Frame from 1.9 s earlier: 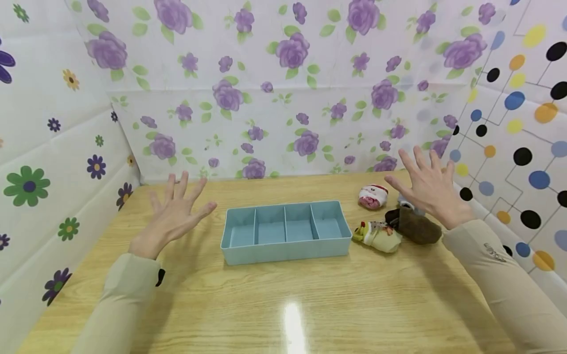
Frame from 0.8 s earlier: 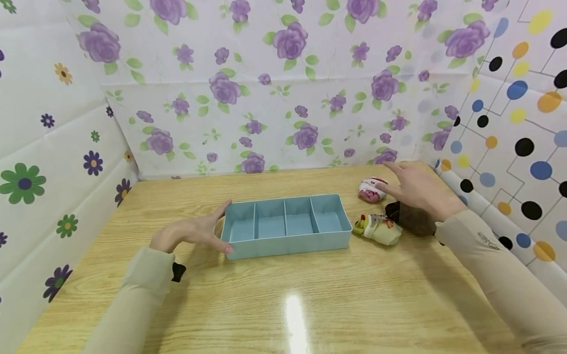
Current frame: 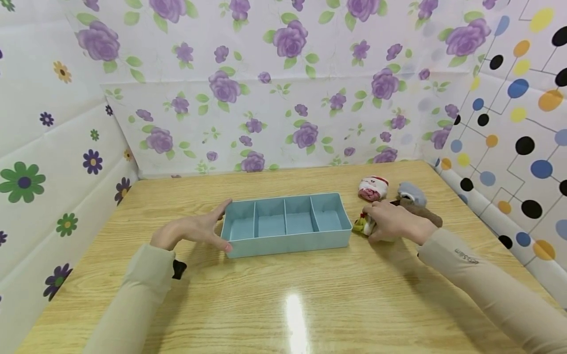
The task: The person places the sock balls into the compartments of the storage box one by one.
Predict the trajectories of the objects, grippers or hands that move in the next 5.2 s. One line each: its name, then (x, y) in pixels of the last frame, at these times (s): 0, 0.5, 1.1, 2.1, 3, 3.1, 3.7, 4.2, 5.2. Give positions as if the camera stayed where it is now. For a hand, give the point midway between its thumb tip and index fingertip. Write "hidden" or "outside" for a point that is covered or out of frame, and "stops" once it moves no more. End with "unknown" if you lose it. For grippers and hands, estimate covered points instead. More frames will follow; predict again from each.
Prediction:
beige and yellow sock ball: (372, 227) (370, 219) (363, 199) (330, 194) (328, 213) stops
right hand: (360, 225) (360, 216) (350, 195) (318, 190) (317, 196) (322, 189) (361, 174) (357, 187) (357, 189)

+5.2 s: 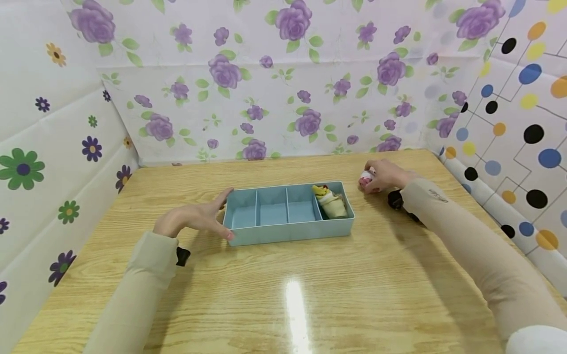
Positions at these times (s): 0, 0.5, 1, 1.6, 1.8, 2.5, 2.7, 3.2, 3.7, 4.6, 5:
white and red sock ball: (369, 180) (367, 174) (361, 169) (342, 169) (333, 170) (308, 186) (305, 192) (297, 206) stops
right hand: (360, 180) (357, 176) (350, 173) (332, 172) (322, 175) (298, 190) (296, 195) (293, 194) (348, 168) (397, 199) (396, 199)

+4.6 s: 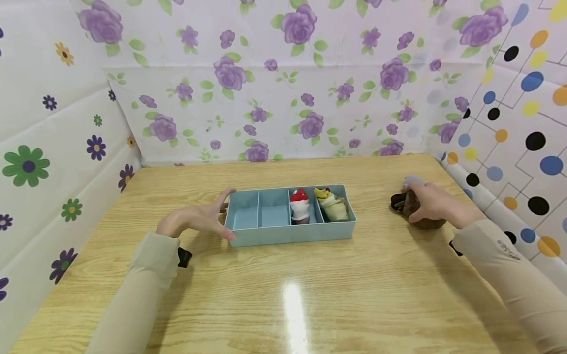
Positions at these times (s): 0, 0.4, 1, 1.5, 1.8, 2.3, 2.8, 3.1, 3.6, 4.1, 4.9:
brown sock ball: (417, 209) (415, 209) (395, 196) (375, 189) (367, 185) (349, 180) (329, 179) (319, 181) (296, 184) (280, 191) (273, 206)
right hand: (399, 203) (398, 203) (379, 190) (360, 183) (351, 179) (334, 176) (316, 176) (305, 178) (284, 181) (270, 188) (264, 189)

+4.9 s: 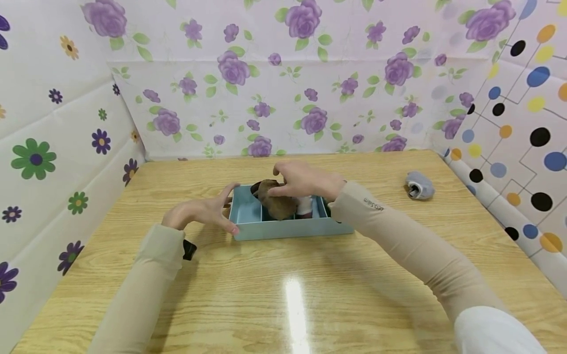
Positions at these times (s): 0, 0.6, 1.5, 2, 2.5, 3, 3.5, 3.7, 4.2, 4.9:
gray-blue sock ball: (420, 186) (420, 186) (420, 186) (420, 186) (418, 186) (417, 185) (405, 179) (398, 175) (375, 168) (330, 165)
right hand: (268, 184) (269, 188) (300, 166) (377, 159) (401, 178) (403, 179) (390, 173) (383, 170) (360, 162) (319, 161)

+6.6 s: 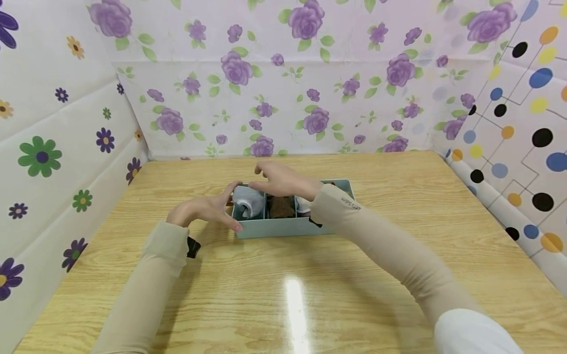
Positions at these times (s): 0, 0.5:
right hand: (249, 180) (249, 199)

